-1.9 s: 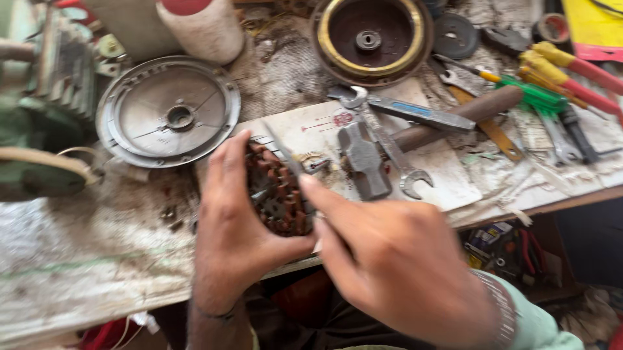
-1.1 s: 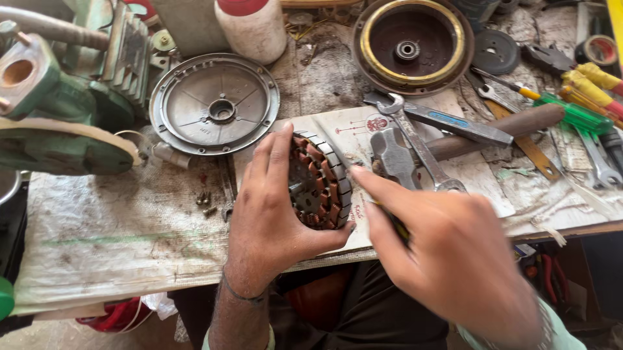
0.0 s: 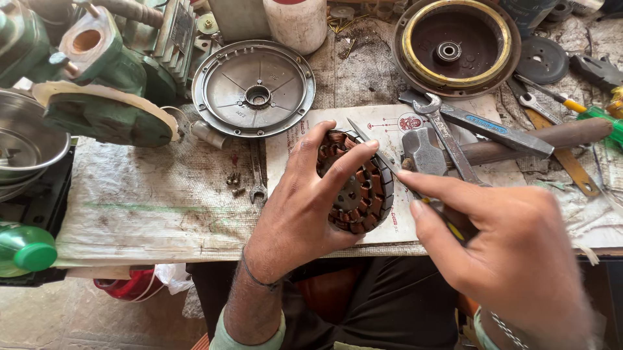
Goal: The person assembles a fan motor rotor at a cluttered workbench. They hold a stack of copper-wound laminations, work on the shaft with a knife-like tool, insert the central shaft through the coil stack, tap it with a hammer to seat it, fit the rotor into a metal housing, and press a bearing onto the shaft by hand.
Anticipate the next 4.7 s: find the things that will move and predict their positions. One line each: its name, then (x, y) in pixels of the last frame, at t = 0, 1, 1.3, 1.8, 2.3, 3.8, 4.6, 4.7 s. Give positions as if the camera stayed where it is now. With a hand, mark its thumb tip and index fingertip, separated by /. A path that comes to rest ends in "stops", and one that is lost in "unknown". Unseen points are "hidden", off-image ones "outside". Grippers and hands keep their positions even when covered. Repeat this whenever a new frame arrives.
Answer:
copper-wound motor core with shaft: (356, 183) (351, 177) (347, 174) stops
thin file with black and yellow handle: (397, 172) (389, 161) (385, 162) (376, 159) (394, 179) (395, 182) (401, 186) (391, 174)
left hand: (364, 235)/(372, 140) (370, 224)/(337, 110) (378, 221)/(325, 104) (376, 217)/(319, 102) (382, 216)/(327, 110) (374, 219)/(325, 115) (367, 223)/(328, 113) (369, 222)/(326, 111)
right hand: (409, 202)/(398, 164) (403, 200)/(395, 161) (408, 215)/(401, 176) (400, 213)/(398, 175) (399, 219)/(396, 167) (389, 217)/(390, 165) (409, 231)/(404, 181) (385, 212)/(385, 166)

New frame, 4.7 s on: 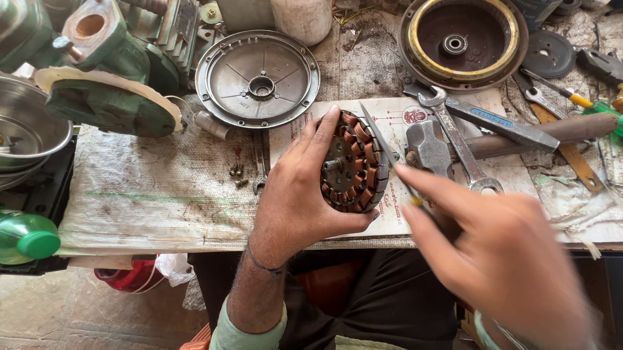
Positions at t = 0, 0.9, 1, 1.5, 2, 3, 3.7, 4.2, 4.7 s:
copper-wound motor core with shaft: (352, 163) (350, 159) (350, 159) (357, 164) (342, 165) (355, 170) (368, 168) (318, 153) (317, 153)
thin file with black and yellow handle: (396, 166) (385, 145) (388, 145) (495, 76) (487, 149) hidden hidden (486, 136) (485, 115)
large steel open-ended wrench: (458, 141) (458, 141) (458, 141) (458, 141) (458, 141) (458, 141) (458, 141) (458, 141) (455, 124)
left hand: (372, 215)/(330, 103) (381, 215)/(323, 104) (381, 217)/(319, 103) (379, 214)/(345, 100) (368, 219)/(326, 99) (365, 196)/(342, 99) (319, 159)/(369, 134) (247, 151)/(308, 115) (245, 148)/(311, 114)
right hand: (389, 204)/(390, 158) (409, 197)/(406, 163) (407, 190)/(402, 156) (491, 125)/(508, 74) (447, 169)/(443, 133) (405, 179)/(415, 115) (472, 123)/(450, 111) (474, 162)/(488, 126) (504, 128)/(494, 104)

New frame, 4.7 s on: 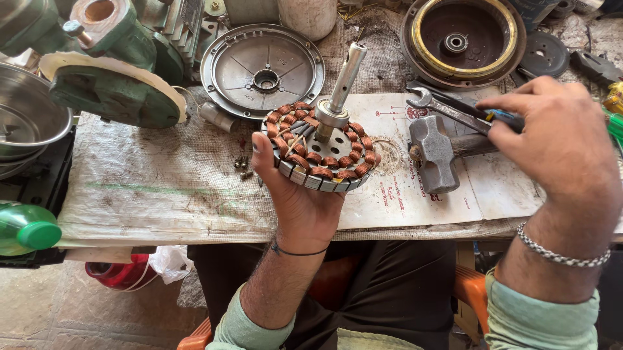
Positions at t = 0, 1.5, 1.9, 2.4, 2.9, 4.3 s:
copper-wound motor core with shaft: (321, 147) (318, 148) (315, 145) (316, 144) (322, 146) (362, 168)
thin file with black and yellow handle: (482, 113) (465, 108) (515, 112) hidden hidden hidden
large steel open-ended wrench: (462, 117) (455, 109) (496, 107) (534, 97) (583, 84) (603, 105)
steel chisel with blue label: (496, 116) hidden (501, 103) (545, 89) (598, 72) (611, 86)
left hand: (251, 140)/(315, 109) (252, 140)/(312, 111) (249, 137)/(310, 110) (250, 137)/(313, 111) (265, 134)/(327, 111) (387, 200)/(353, 99)
right hand: (501, 125)/(491, 103) (458, 124)/(458, 95) (512, 131)/(512, 99) (582, 113)/(593, 84) (545, 98)/(569, 48) (409, 181)/(405, 146)

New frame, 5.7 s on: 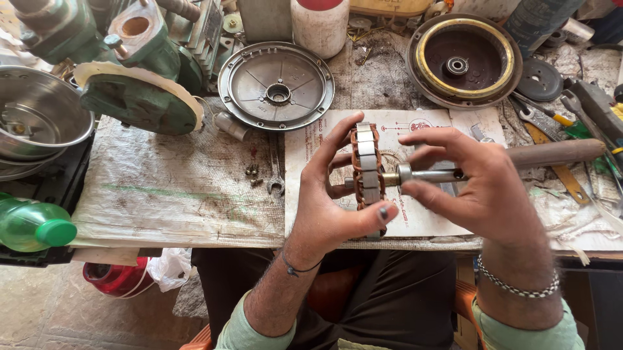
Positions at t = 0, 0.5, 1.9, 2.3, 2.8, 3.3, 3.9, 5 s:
copper-wound motor core with shaft: (368, 178) (368, 177) (360, 173) (362, 173) (365, 174) (290, 154) (265, 156) (329, 168)
round blue and silver motor cover: (276, 87) (276, 87) (276, 87) (276, 87) (276, 87) (276, 87) (306, 67) (350, 132)
left hand: (392, 208)/(359, 115) (389, 209)/(335, 106) (383, 209)/(331, 106) (385, 211)/(334, 107) (386, 207)/(334, 105) (289, 164)/(272, 115) (285, 177)/(224, 126) (388, 190)/(271, 125)
right hand: (405, 195)/(406, 142) (407, 202)/(405, 153) (408, 175)/(407, 126) (405, 177)/(402, 135) (404, 192)/(401, 154) (364, 60)/(366, 80) (355, 41)/(359, 22) (413, 152)/(452, 138)

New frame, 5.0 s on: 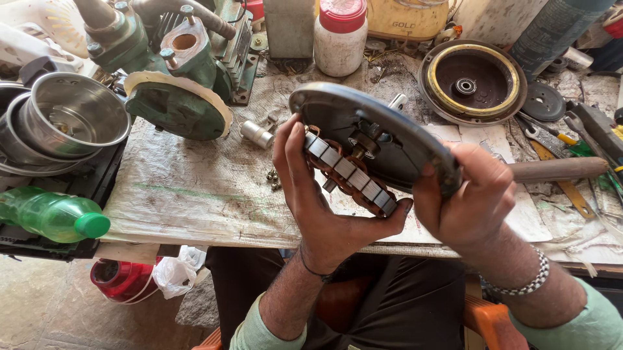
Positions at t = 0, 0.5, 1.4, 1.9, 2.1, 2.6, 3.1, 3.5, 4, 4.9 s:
copper-wound motor core with shaft: (349, 173) (366, 177) (378, 191) (399, 176) (406, 180) (419, 195) (418, 202) (412, 200) (404, 198) (410, 182)
round blue and silver motor cover: (378, 136) (384, 147) (403, 166) (412, 146) (408, 145) (421, 161) (422, 166) (416, 166) (403, 170) (405, 158)
left hand: (403, 197)/(298, 131) (422, 219)/(337, 149) (418, 233)/(379, 180) (389, 193)/(300, 111) (380, 180)/(351, 126) (404, 216)/(365, 161) (407, 224)/(371, 168) (406, 227)/(366, 174) (404, 215)/(358, 176) (404, 201)/(360, 169)
right hand: (426, 162)/(464, 149) (428, 192)/(447, 154) (388, 229)/(447, 168) (440, 185)/(442, 166) (453, 182)/(435, 164) (455, 177)/(452, 125) (447, 182)/(461, 135) (455, 196)/(461, 141) (444, 207)/(452, 150) (446, 186)/(459, 137)

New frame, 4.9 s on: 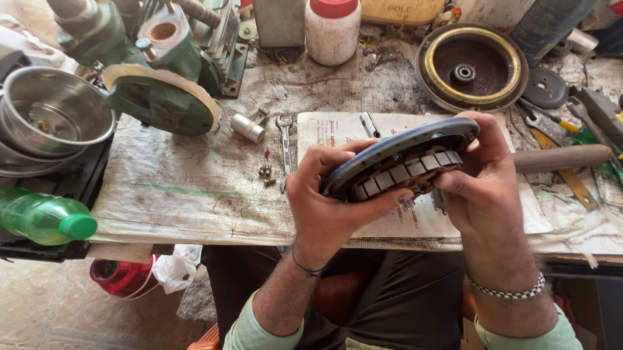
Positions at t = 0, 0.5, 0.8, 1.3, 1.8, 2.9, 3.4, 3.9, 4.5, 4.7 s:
copper-wound motor core with shaft: (407, 175) (417, 186) (394, 154) (397, 159) (390, 155) (382, 159) (386, 160) (395, 167) stops
round blue and silver motor cover: (399, 153) (391, 172) (363, 154) (367, 159) (363, 155) (356, 157) (357, 161) (366, 166) stops
left hand: (401, 195)/(354, 162) (348, 143)/(417, 161) (324, 137)/(396, 137) (319, 145)/(389, 127) (324, 143)/(377, 122) (320, 146)/(387, 142) (324, 144)/(379, 124) (333, 148)/(383, 113) (334, 145)/(388, 117) (335, 143)/(387, 113)
right hand: (444, 178)/(457, 126) (447, 162)/(415, 93) (423, 199)/(415, 77) (407, 175)/(403, 93) (398, 221)/(382, 100) (391, 222)/(379, 106) (383, 205)/(388, 92) (398, 192)/(390, 98) (399, 207)/(385, 110) (401, 209)/(384, 118)

